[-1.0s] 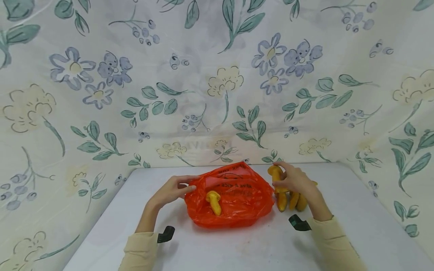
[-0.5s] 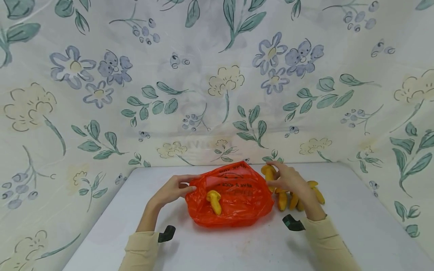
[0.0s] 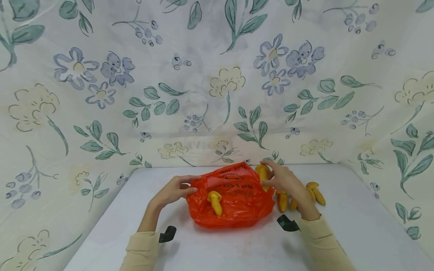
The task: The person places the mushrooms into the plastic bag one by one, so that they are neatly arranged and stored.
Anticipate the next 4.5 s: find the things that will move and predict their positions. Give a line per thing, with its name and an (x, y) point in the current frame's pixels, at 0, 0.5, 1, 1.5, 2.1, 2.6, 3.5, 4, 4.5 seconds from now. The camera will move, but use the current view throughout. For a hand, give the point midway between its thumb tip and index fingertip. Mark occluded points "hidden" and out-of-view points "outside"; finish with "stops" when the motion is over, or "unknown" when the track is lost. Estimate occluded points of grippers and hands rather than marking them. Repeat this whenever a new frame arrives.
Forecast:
yellow mushroom: (263, 175) (257, 177) (251, 178) (245, 180) (238, 185) (234, 190) (231, 196) stops
right hand: (249, 172) (242, 174) (236, 174) (231, 177) (223, 182) (220, 186) (217, 192) stops

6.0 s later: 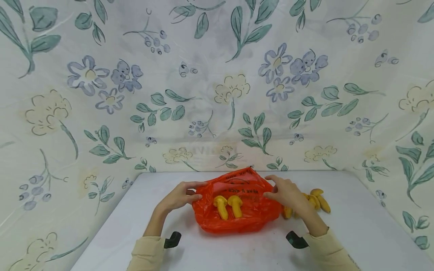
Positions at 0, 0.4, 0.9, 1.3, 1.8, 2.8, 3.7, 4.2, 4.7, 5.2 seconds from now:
right hand: (253, 186) (276, 184) (290, 188) (301, 188) (306, 192) (304, 197) (305, 197) stops

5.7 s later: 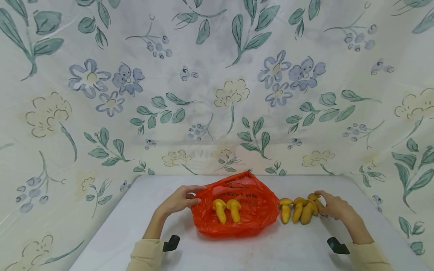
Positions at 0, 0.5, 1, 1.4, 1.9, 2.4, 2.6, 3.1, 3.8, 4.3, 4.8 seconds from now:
yellow mushroom with brownish cap: (318, 204) (318, 204) (318, 204) (318, 203) (319, 204) (322, 201) (322, 198) (317, 191) (302, 187) (288, 187) (283, 189)
right hand: (305, 202) (305, 200) (305, 199) (305, 200) (305, 201) (309, 199) (309, 196) (304, 190) (287, 187) (275, 187) (269, 188)

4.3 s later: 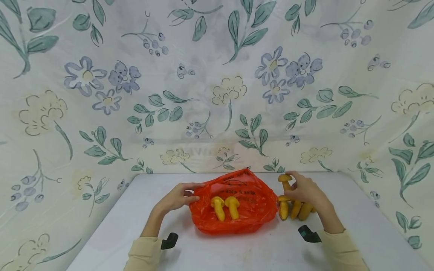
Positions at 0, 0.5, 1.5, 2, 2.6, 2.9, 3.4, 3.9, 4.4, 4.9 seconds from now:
yellow mushroom with brownish cap: (286, 184) (281, 186) (277, 183) (275, 182) (262, 185) (258, 187) (253, 191) (249, 193) (246, 197) (245, 202)
right hand: (273, 184) (267, 185) (264, 182) (262, 181) (248, 183) (245, 186) (240, 190) (236, 191) (234, 195) (233, 200)

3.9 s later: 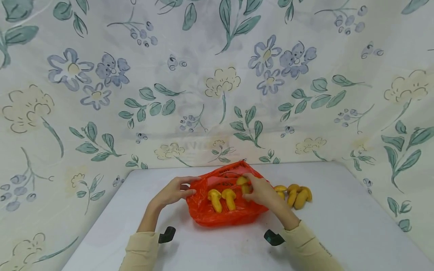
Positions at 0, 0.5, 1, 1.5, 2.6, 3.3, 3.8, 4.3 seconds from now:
yellow mushroom with brownish cap: (244, 186) (242, 190) (241, 194) stops
right hand: (231, 185) (229, 188) (229, 193) (229, 194) (231, 192) (235, 188) (249, 184) (262, 181)

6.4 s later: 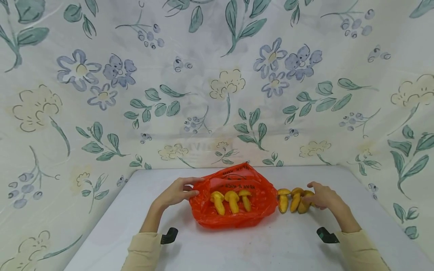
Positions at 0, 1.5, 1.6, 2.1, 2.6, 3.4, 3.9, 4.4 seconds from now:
plump yellow mushroom: (306, 202) (315, 200) (315, 200) (315, 201) (315, 199) (317, 193) (315, 191) (311, 188)

